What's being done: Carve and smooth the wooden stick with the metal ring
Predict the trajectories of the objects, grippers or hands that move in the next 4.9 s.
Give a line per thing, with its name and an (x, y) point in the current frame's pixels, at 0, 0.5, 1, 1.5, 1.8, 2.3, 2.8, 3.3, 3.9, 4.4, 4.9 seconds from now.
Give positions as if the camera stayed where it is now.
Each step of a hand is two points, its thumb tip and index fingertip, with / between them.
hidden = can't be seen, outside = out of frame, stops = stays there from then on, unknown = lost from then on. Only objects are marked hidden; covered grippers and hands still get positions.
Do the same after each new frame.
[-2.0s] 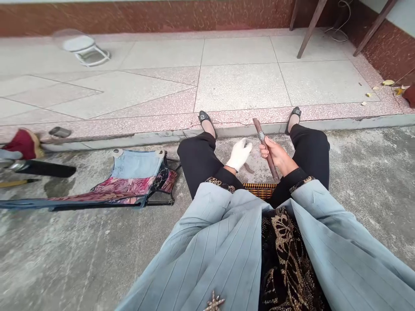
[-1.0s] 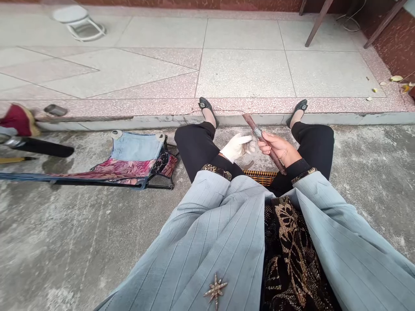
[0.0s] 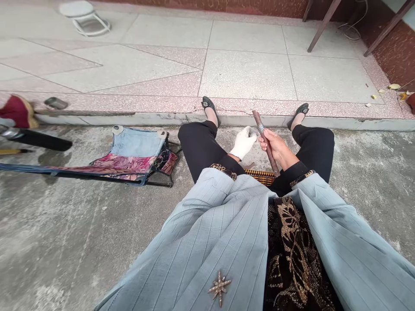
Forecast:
wooden stick with metal ring: (266, 143) (269, 140) (268, 140) (269, 134) (271, 134) (269, 129) (273, 124) (274, 133) (275, 142) (284, 117) (282, 118)
rusty curved sickle blade: (246, 163) (243, 162) (243, 161) (244, 160) (244, 159) (244, 158) (245, 158) (257, 151) (249, 158) (260, 151) (254, 152)
left hand: (254, 134)/(254, 135) (256, 131)/(255, 132) (258, 131)/(258, 134) (258, 125)/(260, 124) (256, 124)/(258, 128) (251, 128)/(254, 130) (253, 137)/(254, 139) (256, 131)/(257, 133) (261, 145)/(255, 148) (261, 135)/(257, 143) (263, 139)/(258, 145)
right hand: (261, 129)/(263, 133) (263, 124)/(266, 129) (262, 130)/(266, 134) (259, 124)/(260, 121) (262, 120)/(267, 123) (261, 117)/(262, 120) (262, 121)/(262, 118) (267, 137)/(267, 142) (264, 150)/(269, 145) (274, 110)/(276, 114) (272, 109)/(274, 114)

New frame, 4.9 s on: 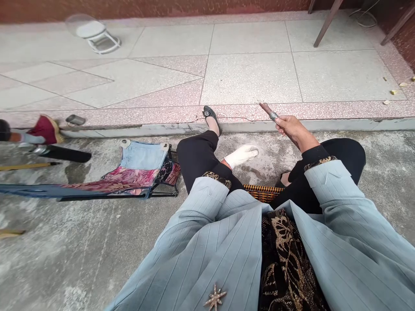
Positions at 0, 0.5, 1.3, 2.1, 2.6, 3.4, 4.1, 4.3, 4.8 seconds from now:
wooden stick with metal ring: (284, 127) (281, 158) (286, 150) (281, 142) (275, 140) (277, 152) (286, 146) (277, 159) (283, 140)
rusty curved sickle blade: (254, 165) (249, 165) (252, 168) (254, 171) (249, 170) (251, 169) (244, 172) stops
left hand: (263, 152)/(259, 157) (256, 147)/(256, 149) (263, 150)/(258, 155) (263, 152)/(259, 157) (260, 146)/(259, 153) (262, 151)/(259, 155) (260, 150)/(258, 154) (259, 149)/(257, 153) (263, 153)/(260, 158)
right hand: (273, 118)/(275, 123) (274, 167)/(276, 166) (274, 159)/(278, 158) (269, 142)/(273, 145) (264, 140)/(269, 144) (270, 161)/(274, 161) (271, 147)/(275, 148) (270, 167)/(274, 166) (272, 138)/(278, 142)

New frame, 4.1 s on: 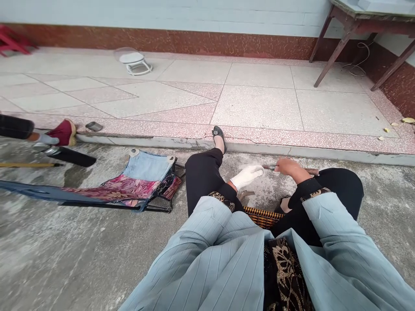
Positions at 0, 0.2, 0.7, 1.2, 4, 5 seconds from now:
wooden stick with metal ring: (289, 170) (280, 183) (287, 164) (279, 170) (285, 182) (286, 180)
left hand: (264, 172)/(262, 177) (263, 171)/(261, 175) (267, 176)/(263, 181) (265, 171)/(262, 172) (269, 180)/(264, 181) (267, 180)/(264, 183)
right hand: (275, 171)/(278, 172) (274, 190)/(278, 189) (276, 162)/(282, 166) (269, 172)/(270, 173) (277, 190)/(281, 188) (277, 188)/(283, 187)

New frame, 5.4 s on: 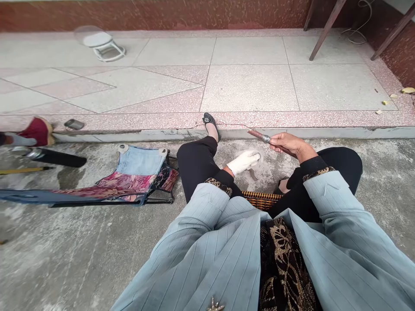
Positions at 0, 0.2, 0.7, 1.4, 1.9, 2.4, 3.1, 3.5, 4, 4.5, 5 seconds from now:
wooden stick with metal ring: (277, 144) (275, 147) (278, 163) (283, 152) (275, 144) (284, 155) (280, 145) (282, 135) (283, 134) (280, 135) (286, 151)
rusty curved sickle blade: (252, 174) (256, 173) (253, 176) (253, 174) (245, 174) (243, 174) (247, 177) (249, 177) stops
left hand: (263, 155)/(262, 162) (267, 159)/(261, 164) (264, 163)/(261, 165) (263, 162)/(258, 165) (261, 156)/(258, 162) (257, 159)/(255, 163) (263, 162)/(258, 167) (262, 155)/(264, 161) (261, 151)/(265, 152) (259, 152)/(261, 155) (261, 156)/(261, 157)
right hand: (268, 143)/(272, 148) (264, 145)/(268, 150) (272, 170)/(275, 170) (269, 155)/(273, 158) (268, 139)/(271, 144) (272, 160)/(275, 160) (270, 142)/(272, 146) (274, 132)/(273, 134) (273, 130)/(273, 131) (272, 133)/(270, 132) (275, 157)/(279, 156)

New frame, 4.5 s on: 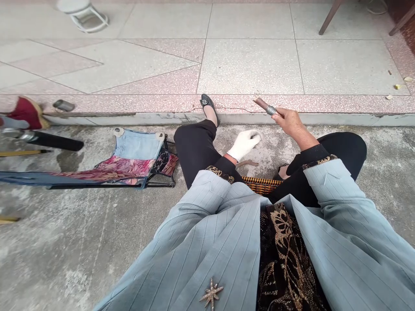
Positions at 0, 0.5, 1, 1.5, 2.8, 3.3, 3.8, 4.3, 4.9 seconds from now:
wooden stick with metal ring: (282, 119) (287, 137) (283, 138) (287, 137) (277, 139) (283, 132) (279, 132) (284, 126) (280, 129)
left hand: (259, 137)/(261, 140) (261, 142)/(260, 143) (267, 143)/(268, 143) (263, 144)/(263, 150) (263, 143)/(259, 146) (268, 149)/(261, 154) (262, 140)/(261, 146) (267, 146)/(261, 151) (263, 145)/(260, 150)
right hand: (273, 116)/(272, 116) (275, 143)/(279, 142) (279, 145)/(276, 148) (273, 138)/(278, 141) (268, 145)/(273, 147) (271, 130)/(273, 134) (271, 132)/(275, 138) (272, 121)/(275, 125) (270, 127)/(275, 131)

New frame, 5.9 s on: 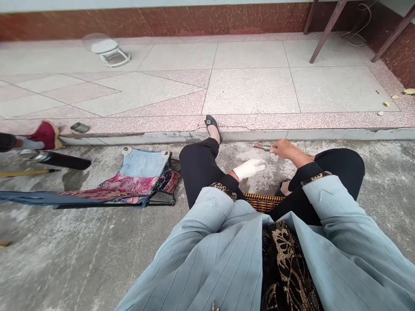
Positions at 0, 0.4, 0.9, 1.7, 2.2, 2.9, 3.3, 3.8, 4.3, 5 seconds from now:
wooden stick with metal ring: (280, 151) (279, 167) (276, 154) (280, 146) (288, 153) (286, 150) (286, 155) (284, 160) (282, 151) (283, 147)
rusty curved sickle blade: (244, 183) (254, 175) (248, 178) (249, 179) (250, 180) (255, 176) (247, 180) (255, 181) (247, 180) (246, 171)
right hand: (268, 152)/(273, 155) (270, 176)/(277, 175) (267, 156)/(273, 160) (269, 147)/(270, 150) (272, 157)/(274, 157) (274, 152)/(274, 150) (277, 158)/(271, 159) (273, 168)/(276, 167) (274, 151)/(269, 153) (275, 146)/(268, 149)

